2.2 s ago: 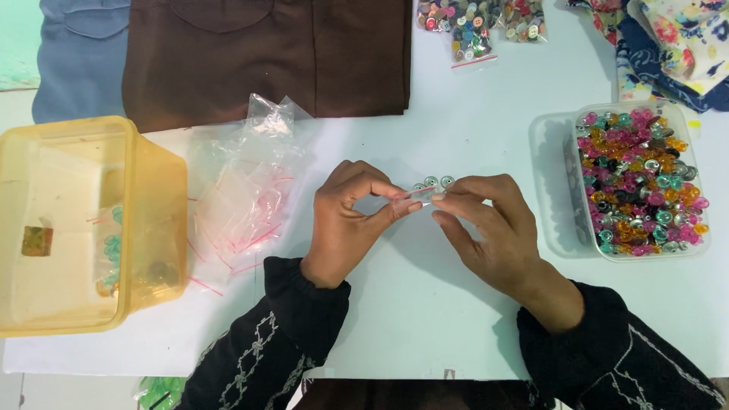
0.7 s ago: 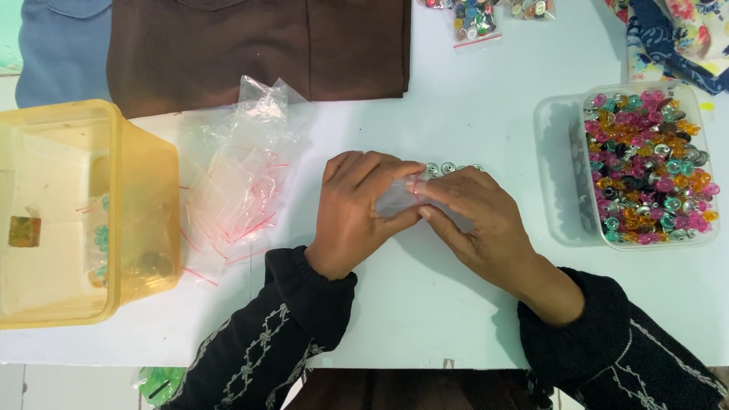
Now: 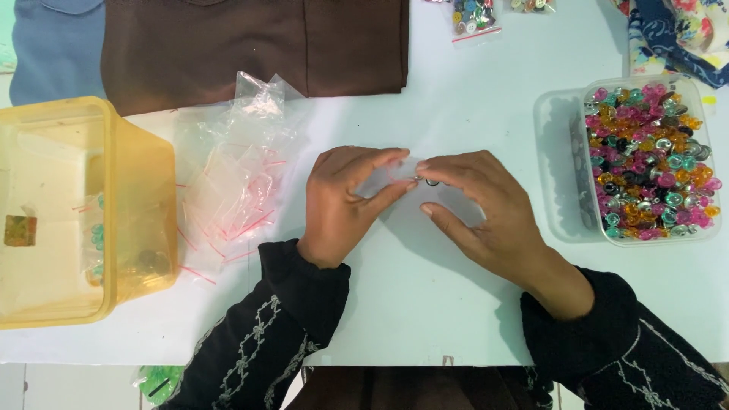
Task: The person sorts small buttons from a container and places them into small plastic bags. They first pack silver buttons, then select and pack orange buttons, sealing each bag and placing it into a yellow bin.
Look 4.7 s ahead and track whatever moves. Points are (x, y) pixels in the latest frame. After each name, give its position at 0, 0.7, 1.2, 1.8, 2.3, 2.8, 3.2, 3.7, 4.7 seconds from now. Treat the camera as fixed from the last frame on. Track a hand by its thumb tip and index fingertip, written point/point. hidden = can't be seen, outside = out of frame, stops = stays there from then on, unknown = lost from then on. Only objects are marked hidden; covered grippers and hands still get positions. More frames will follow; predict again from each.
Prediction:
small clear zip bag with red seal: (390, 177) (388, 173) (402, 180) (400, 178) (404, 185) (396, 174) (389, 169) (396, 173) (389, 168)
left hand: (412, 182)/(406, 150) (423, 189)/(409, 151) (426, 198)/(419, 158) (427, 196)/(418, 156) (431, 203)/(424, 164) (426, 190)/(412, 150) (417, 181)/(403, 146) (425, 191)/(414, 153) (414, 176)/(401, 141)
right hand: (427, 201)/(421, 173) (458, 173)/(453, 170) (467, 158)/(457, 155) (477, 170)/(470, 165) (464, 168)/(457, 163) (454, 171)/(442, 152) (443, 189)/(431, 182) (451, 173)/(440, 173) (441, 192)/(428, 184)

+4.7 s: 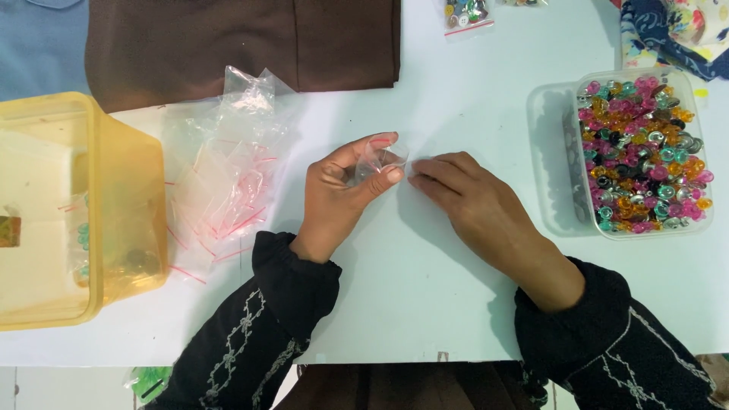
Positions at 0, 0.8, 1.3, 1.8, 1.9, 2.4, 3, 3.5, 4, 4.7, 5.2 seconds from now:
small clear zip bag with red seal: (379, 164) (397, 184) (398, 184) (386, 173) (387, 174) (390, 177) (412, 191) (413, 188) (428, 172) (430, 176) (423, 188)
silver button: (434, 172) (434, 172) (455, 184) hidden hidden hidden hidden hidden hidden hidden hidden
silver button: (441, 184) (441, 184) (441, 184) (445, 183) (446, 183) (449, 182) (424, 195) hidden hidden hidden hidden
left hand: (404, 172)/(392, 137) (426, 202)/(419, 161) (428, 201)/(422, 164) (410, 185)/(402, 167) (413, 186)/(405, 150) (418, 191)/(412, 155) (435, 212)/(432, 171) (403, 182)/(444, 172) (436, 206)/(422, 184) (426, 204)/(425, 166) (428, 189)/(426, 167)
right hand: (433, 188)/(419, 180) (455, 162)/(452, 153) (453, 170)/(448, 158) (449, 187)/(437, 181) (447, 185)/(436, 182) (451, 176)/(439, 171) (447, 184)/(442, 180) (418, 206)/(406, 180) (440, 176)/(443, 175) (442, 166)/(440, 172) (444, 168)/(443, 172)

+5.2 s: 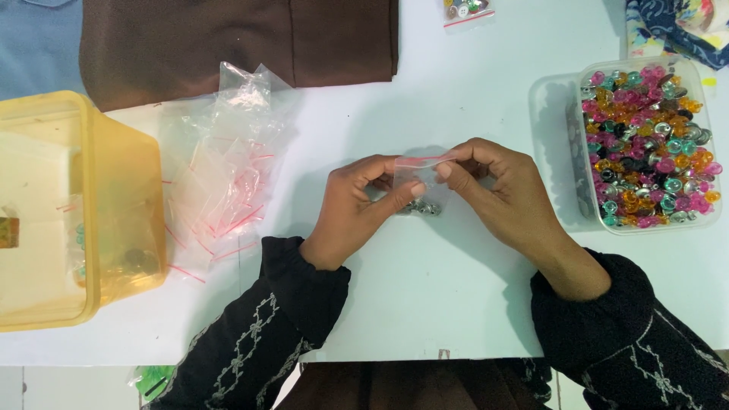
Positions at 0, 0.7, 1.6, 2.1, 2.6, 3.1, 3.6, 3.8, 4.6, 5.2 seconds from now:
small clear zip bag with red seal: (420, 186) (417, 192) (418, 193) (425, 184) (402, 167) (405, 155) (408, 159) (417, 162) (424, 161) (425, 179)
left hand: (425, 187)/(423, 164) (421, 180)/(419, 167) (419, 179)/(420, 171) (407, 168)/(408, 159) (374, 147)/(419, 140) (389, 160)/(396, 146) (392, 162)/(389, 126) (415, 190)/(419, 151) (420, 186)/(425, 179) (413, 178)/(419, 164)
right hand: (442, 165)/(440, 169) (431, 176)/(433, 170) (431, 177)/(432, 175) (445, 164)/(443, 167) (425, 188)/(424, 188) (424, 192)/(429, 160) (434, 173)/(434, 156) (457, 150)/(457, 132) (441, 173)/(442, 140) (435, 181)/(432, 151)

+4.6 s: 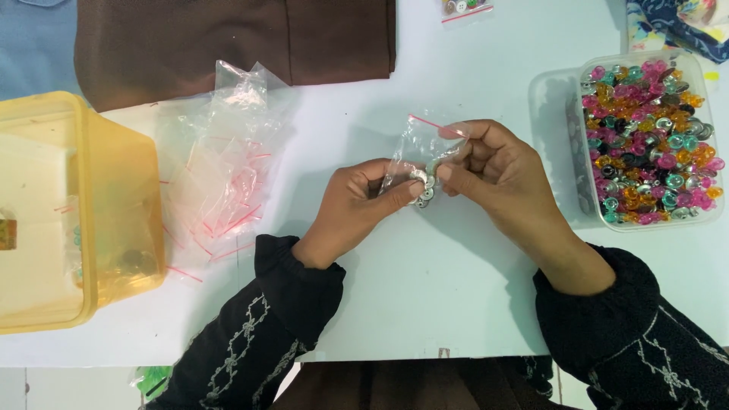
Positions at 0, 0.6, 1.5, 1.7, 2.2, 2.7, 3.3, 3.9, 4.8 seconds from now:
small clear zip bag with red seal: (424, 159) (425, 178) (418, 194) (418, 194) (408, 166) (404, 148) (402, 151) (419, 154) (419, 161)
left hand: (420, 185)/(425, 178) (412, 176)/(419, 162) (411, 175)/(414, 179) (410, 174)/(412, 181) (381, 153)/(386, 156) (419, 188)/(408, 149) (400, 165)/(405, 141) (383, 153)/(386, 116) (416, 185)/(396, 121)
right hand: (440, 170)/(442, 137) (435, 179)/(432, 148) (437, 170)/(435, 173) (438, 171)/(434, 175) (417, 213)/(414, 172) (421, 194)/(424, 162) (428, 180)/(431, 181) (441, 169)/(440, 178) (430, 178)/(433, 171)

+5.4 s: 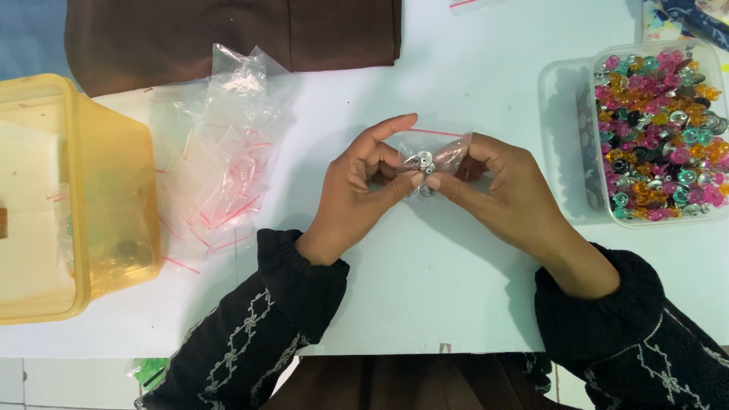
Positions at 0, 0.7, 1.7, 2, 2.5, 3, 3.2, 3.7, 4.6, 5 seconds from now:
small clear zip bag with red seal: (432, 161) (438, 172) (423, 176) (423, 176) (419, 141) (403, 157) (403, 155) (401, 152) (410, 151) (425, 165)
left hand: (422, 175)/(411, 119) (423, 179)/(422, 168) (404, 157)/(404, 157) (404, 158)/(403, 161) (365, 143)/(438, 159) (385, 140)/(391, 166) (382, 136)/(402, 128) (392, 147)/(389, 113) (396, 158)/(387, 100) (418, 190)/(414, 154)
right hand: (430, 178)/(436, 175) (433, 180)/(433, 180) (448, 157)/(442, 159) (446, 159)/(440, 161) (459, 161)/(449, 157) (436, 175)/(425, 175) (436, 173)/(425, 173) (425, 184)/(424, 182) (442, 157)/(441, 159) (447, 158)/(451, 153)

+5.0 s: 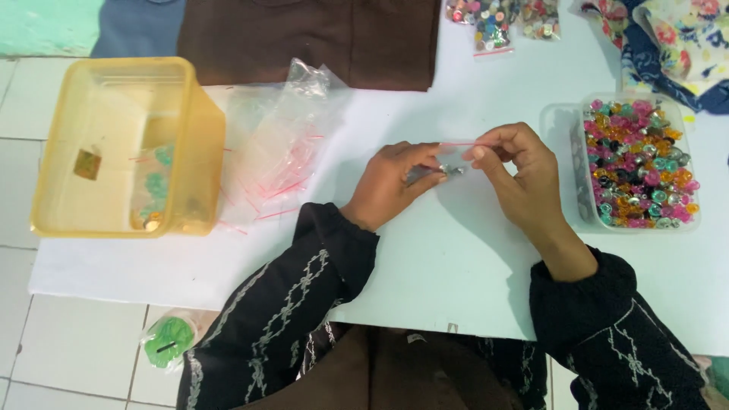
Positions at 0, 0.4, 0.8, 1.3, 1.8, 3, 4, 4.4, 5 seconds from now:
small clear zip bag with red seal: (453, 159) (421, 179) (150, 156) (148, 200) hidden hidden hidden hidden hidden
left hand: (445, 179)/(446, 148) (404, 201)/(404, 165) (114, 175)/(64, 140) (122, 174)/(80, 126) (111, 181)/(85, 160) (630, 176)/(643, 167) (638, 214)/(664, 219) (643, 187)/(670, 186) (614, 148)/(654, 124)
right hand: (474, 149)/(477, 146) (442, 162)/(445, 157) (185, 135)/(184, 126) (152, 139)/(128, 121) (279, 227)/(255, 197) (658, 139)/(644, 136) (695, 200)/(691, 172) (673, 172)/(664, 152) (673, 167)/(660, 137)

